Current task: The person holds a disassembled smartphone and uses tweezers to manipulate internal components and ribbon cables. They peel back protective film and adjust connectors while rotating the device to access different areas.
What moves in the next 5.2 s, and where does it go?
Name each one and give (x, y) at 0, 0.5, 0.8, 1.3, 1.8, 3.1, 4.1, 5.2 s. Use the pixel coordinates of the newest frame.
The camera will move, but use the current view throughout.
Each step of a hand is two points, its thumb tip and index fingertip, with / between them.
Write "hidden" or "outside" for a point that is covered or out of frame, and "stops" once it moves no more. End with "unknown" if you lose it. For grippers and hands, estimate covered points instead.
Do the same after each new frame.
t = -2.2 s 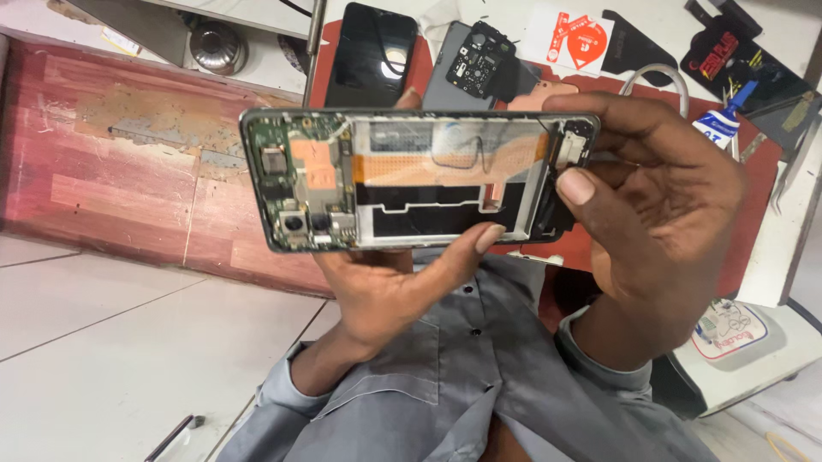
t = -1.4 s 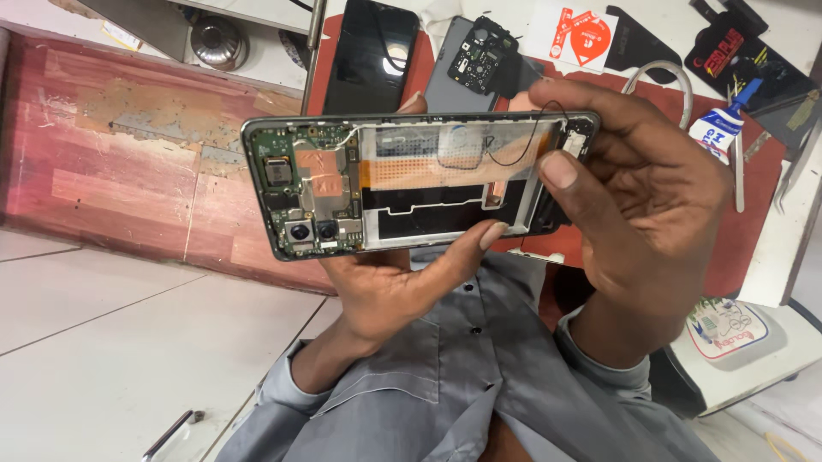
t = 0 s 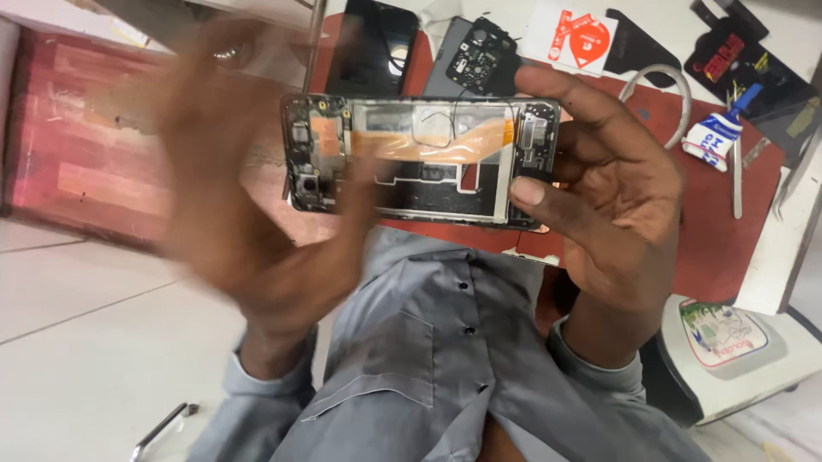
disassembled smartphone with orange ribbon cable: (419, 160) (426, 172) (425, 170) (421, 173) (421, 183) (500, 208) (499, 219) (518, 168)
left hand: (396, 133)/(295, 77) (477, 126)/(479, 104) (480, 126)/(486, 125) (480, 131)/(514, 121) (507, 110)/(505, 105) (498, 148)/(508, 131) (500, 159)/(508, 151) (485, 157)/(490, 138)
right hand: (525, 192)/(544, 89) (519, 191)/(535, 95) (520, 187)/(536, 95) (520, 191)/(537, 102) (522, 184)/(534, 107) (547, 149)/(551, 167) (550, 150)/(563, 168) (563, 95)/(571, 120)

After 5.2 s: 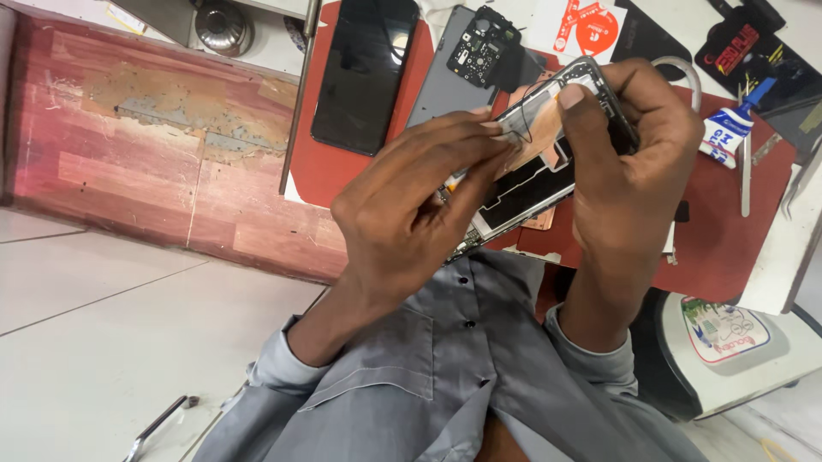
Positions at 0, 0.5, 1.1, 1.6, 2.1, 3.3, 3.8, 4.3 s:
disassembled smartphone with orange ribbon cable: (520, 164) (521, 159) (523, 150) (509, 149) (496, 146) (515, 156) (533, 171) (542, 169)
left hand: (486, 154)/(491, 134) (441, 149)/(416, 142) (508, 173)/(504, 147) (500, 148)/(506, 116) (518, 140)/(510, 107) (499, 140)/(511, 111) (505, 183)/(536, 119) (503, 189)/(547, 127)
right hand: (568, 89)/(576, 115) (585, 85)/(586, 106) (588, 81)/(586, 112) (579, 84)/(575, 115) (565, 89)/(559, 112) (591, 95)/(581, 124) (610, 111)/(593, 132) (625, 121)/(605, 131)

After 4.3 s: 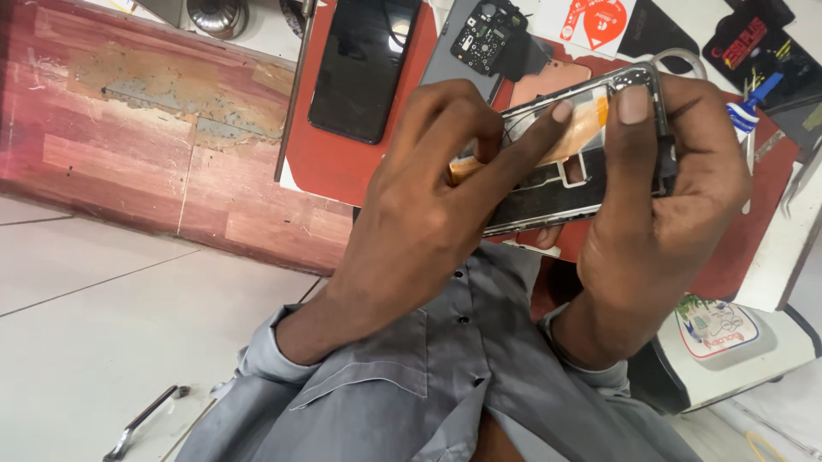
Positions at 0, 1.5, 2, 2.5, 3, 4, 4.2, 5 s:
disassembled smartphone with orange ribbon cable: (546, 160) (513, 169) (522, 165) (512, 166) (511, 209) (492, 161) (491, 153) (466, 133)
left hand: (506, 181)/(555, 116) (471, 120)/(462, 112) (482, 149)/(479, 132) (480, 159)/(471, 142) (436, 110)/(451, 146) (409, 66)/(501, 44) (415, 70)/(491, 33) (389, 83)/(465, 52)
right hand: (633, 113)/(611, 123) (623, 128)/(581, 102) (608, 115)/(580, 139) (602, 103)/(568, 113) (540, 133)/(548, 149) (527, 184)/(541, 160) (474, 224)/(481, 195) (458, 203)/(471, 182)

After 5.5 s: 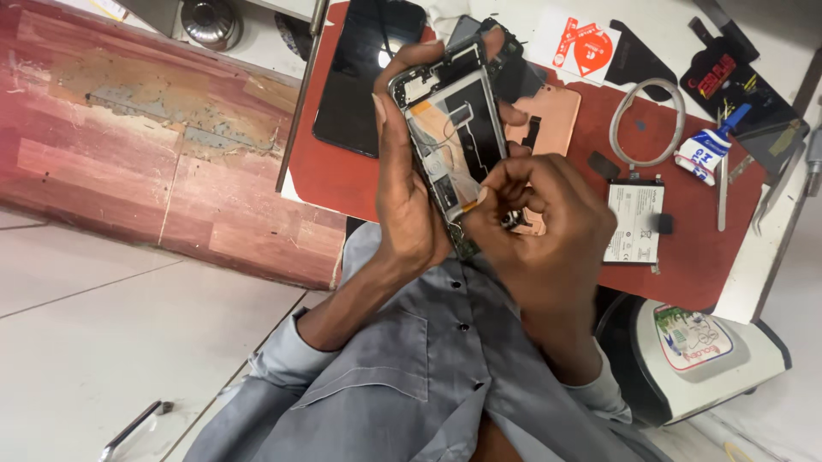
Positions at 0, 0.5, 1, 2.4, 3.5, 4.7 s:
disassembled smartphone with orange ribbon cable: (459, 148) (440, 139) (444, 151) (456, 155) (428, 125) (451, 113)
straight metal tweezers: (723, 181) (723, 181) (723, 181) (723, 181) (723, 181) (485, 249)
left hand: (372, 101)/(437, 65) (354, 102)/(417, 64) (350, 112)/(413, 81) (357, 80)/(430, 48) (331, 73)/(394, 19) (259, 130)/outside
right hand: (481, 195)/(493, 175) (443, 213)/(453, 179) (467, 186)/(490, 177) (468, 271)/(508, 224) (617, 203)/(651, 178) (533, 254)/(516, 241)

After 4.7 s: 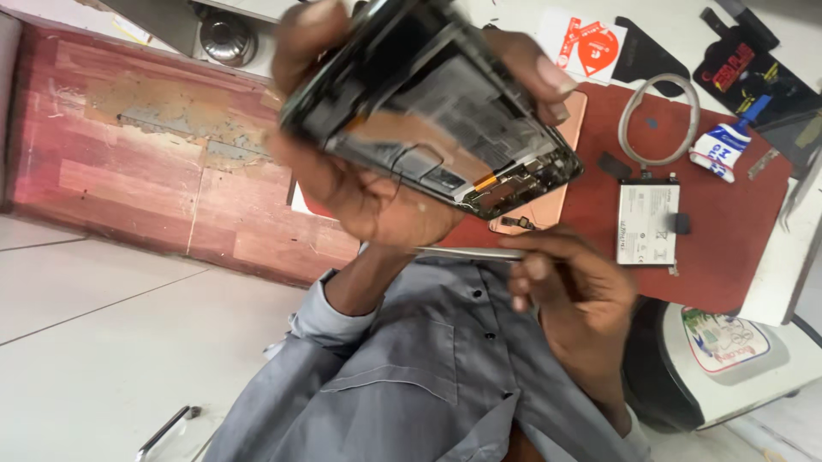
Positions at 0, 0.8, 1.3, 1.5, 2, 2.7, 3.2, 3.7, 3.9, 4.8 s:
disassembled smartphone with orange ribbon cable: (443, 128) (397, 173) (387, 170) (403, 169) (415, 173) (433, 189) (416, 174) (447, 171) (427, 168) (440, 203)
straight metal tweezers: (495, 254) (514, 232) (503, 231) (509, 237) (502, 238) (512, 246) (509, 244) (509, 249) (525, 251) (512, 240)
left hand: (261, 153)/(320, 24) (231, 169)/(403, 98) (206, 286)/(186, 110) (235, 274)/(234, 122) (268, 264)/(310, 122) (280, 281)/(333, 172) (276, 251)/(339, 131) (307, 249)/(331, 118) (297, 253)/(327, 135) (331, 332)/(338, 212)
right hand: (544, 258)/(526, 245) (567, 238)/(546, 230) (542, 243)/(537, 221) (514, 251)/(527, 216) (518, 245)/(519, 222) (496, 251)/(511, 219) (486, 245)/(511, 213) (485, 242)/(516, 221) (500, 253)/(530, 225) (512, 249)/(534, 225)

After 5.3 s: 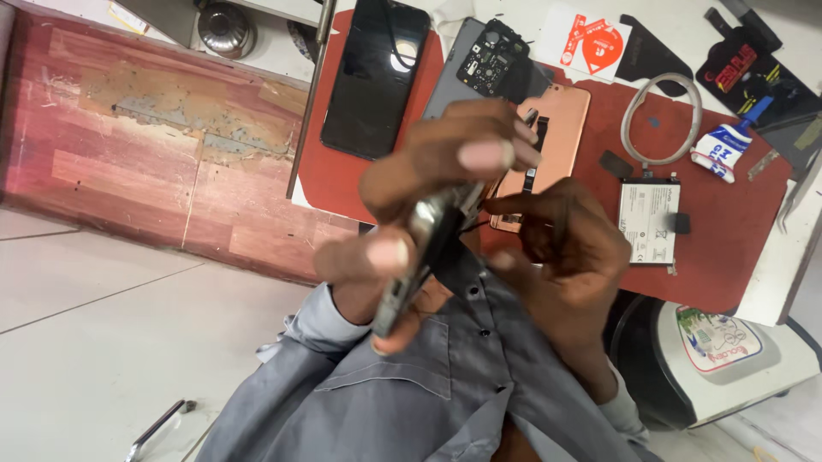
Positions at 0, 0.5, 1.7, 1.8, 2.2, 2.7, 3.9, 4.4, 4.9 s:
disassembled smartphone with orange ribbon cable: (447, 225) (442, 125) (443, 108) (442, 108) (451, 114) (466, 120) (441, 108) stops
straight metal tweezers: (510, 191) (508, 147) (523, 87) (528, 84) (551, 68) (578, 63) (679, 213) (681, 219) (750, 200)
left hand: (367, 341)/(386, 233) (369, 197)/(372, 81) (349, 123)/(396, 49) (349, 123)/(399, 49) (357, 128)/(409, 59) (371, 128)/(434, 62) (338, 99)/(391, 22) (333, 97)/(382, 20) (345, 88)/(397, 16)
right hand: (489, 245)/(512, 216) (470, 173)/(475, 176) (468, 107)/(476, 119) (470, 104)/(479, 118) (487, 90)/(492, 110) (510, 79)/(514, 103) (647, 223)/(654, 225) (639, 224)/(664, 227) (707, 202)/(724, 211)

